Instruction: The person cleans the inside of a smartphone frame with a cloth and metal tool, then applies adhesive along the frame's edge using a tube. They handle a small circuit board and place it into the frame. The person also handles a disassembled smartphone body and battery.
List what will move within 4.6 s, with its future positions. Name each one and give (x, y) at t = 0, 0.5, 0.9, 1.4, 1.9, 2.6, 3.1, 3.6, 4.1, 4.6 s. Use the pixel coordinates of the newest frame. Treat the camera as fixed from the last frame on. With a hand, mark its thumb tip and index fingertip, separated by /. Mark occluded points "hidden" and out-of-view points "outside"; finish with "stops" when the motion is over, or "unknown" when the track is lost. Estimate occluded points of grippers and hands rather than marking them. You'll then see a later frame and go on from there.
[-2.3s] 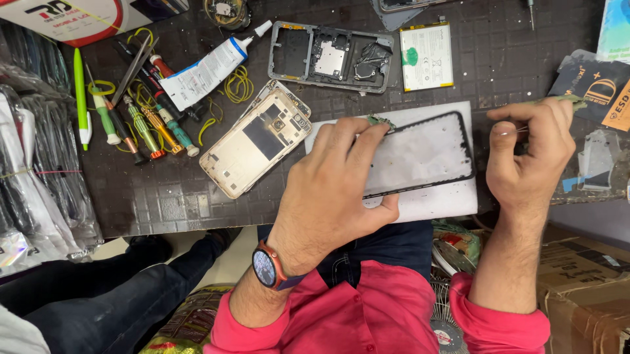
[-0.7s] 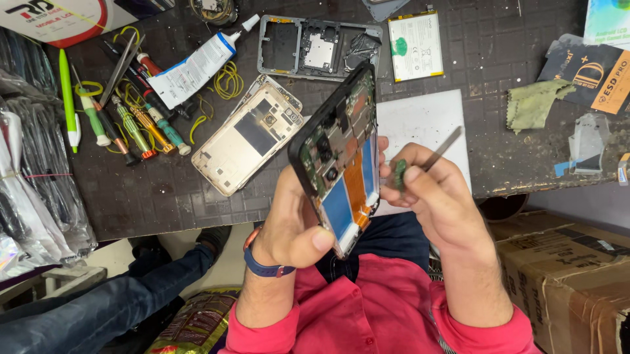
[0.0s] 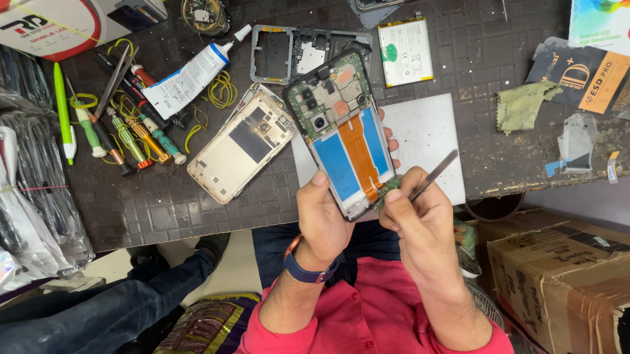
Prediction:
phone frame with blue strips and orange flex cable: (343, 136) (367, 134) (516, 40) (362, 48) (330, 49) (325, 41) (316, 36) stops
metal tweezers: (431, 177) (449, 151) (568, 90) (437, 30) (390, 11) (356, 31) outside (493, 18) (495, 21) (494, 24)
gold phone back cover: (241, 146) (241, 146) (241, 146) (241, 146) (241, 146) (241, 146) (241, 146) (241, 146) (255, 132) (239, 131)
left hand: (320, 169)/(369, 124) (341, 154)/(380, 130) (358, 168)/(372, 148) (379, 182)/(379, 163) (378, 179)/(379, 163) (377, 180)/(378, 162) (378, 180)/(376, 160) (396, 202)/(392, 176) (274, 168)/(230, 114) (260, 160)/(207, 106)
right hand: (395, 190)/(402, 200) (427, 179)/(417, 169) (539, 97)/(532, 96) (421, 62)/(416, 69) (387, 26)/(386, 18) (344, 78)/(360, 24) (490, 28)/(482, 19) (511, 51)/(503, 41) stops

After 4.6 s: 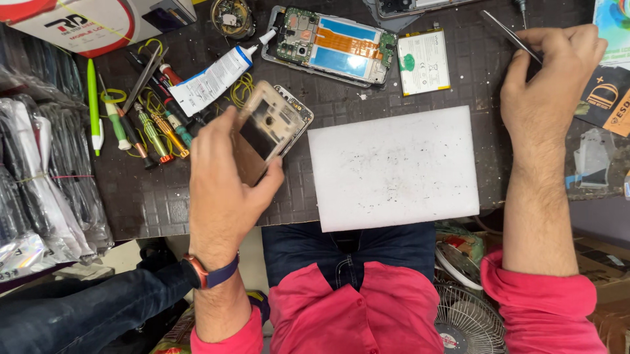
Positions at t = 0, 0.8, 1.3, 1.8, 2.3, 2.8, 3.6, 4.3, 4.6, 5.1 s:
metal tweezers: (513, 36) (515, 39) (514, 39) (515, 37) (515, 37) (516, 39) (516, 41) (527, 41) (530, 40) (528, 48)
gold phone back cover: (258, 133) (175, 128) (183, 148) (181, 152) (181, 152) (185, 163) (187, 169) stops
open phone body with black battery: (297, 113) (297, 113) (297, 113) (297, 113) (270, 133) (273, 135) (272, 132) (381, 156) (399, 167) (395, 169)
left hand: (275, 162)/(228, 108) (202, 151)/(148, 127) (211, 164)/(154, 143) (253, 170)/(217, 138) (276, 173)/(239, 124) (279, 170)/(250, 119) (275, 159)/(255, 104) (373, 193)/(365, 123) (399, 195)/(395, 123) (394, 204)/(362, 132)
right hand: (530, 68)/(520, 59) (531, 70)/(522, 59) (533, 69)/(521, 61) (535, 68)/(523, 58) (535, 67)/(523, 57) (534, 68)/(524, 58) (535, 69)/(523, 59) (535, 65)/(526, 57) (537, 64)/(528, 56) (536, 58)/(530, 44)

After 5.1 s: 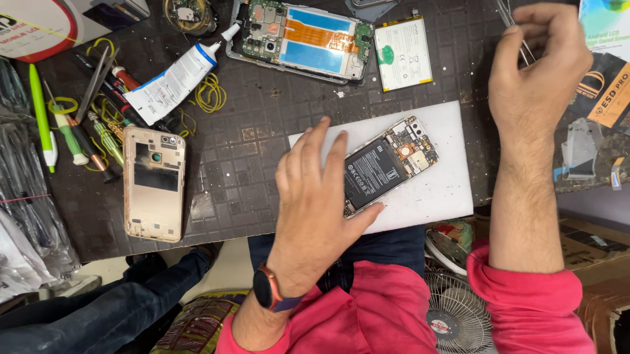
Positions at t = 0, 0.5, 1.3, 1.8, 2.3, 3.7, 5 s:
metal tweezers: (514, 31) (493, 25) (495, 19) (496, 21) (493, 25) (496, 22) (494, 20)
gold phone back cover: (154, 184) (154, 184) (153, 173) (217, 166) (233, 162) stops
open phone body with black battery: (379, 167) (379, 167) (379, 167) (379, 167) (379, 167) (394, 175) (393, 180)
left hand: (377, 206)/(340, 134) (306, 194)/(255, 140) (195, 190)/(106, 179) (244, 197)/(171, 150) (253, 193)/(204, 145) (411, 213)/(375, 165) (412, 211)/(426, 162)
right hand: (522, 42)/(516, 27) (510, 52)/(511, 42) (507, 49)/(504, 46) (508, 48)/(507, 46) (504, 48)/(504, 37) (506, 54)/(506, 42) (506, 52)/(505, 48)

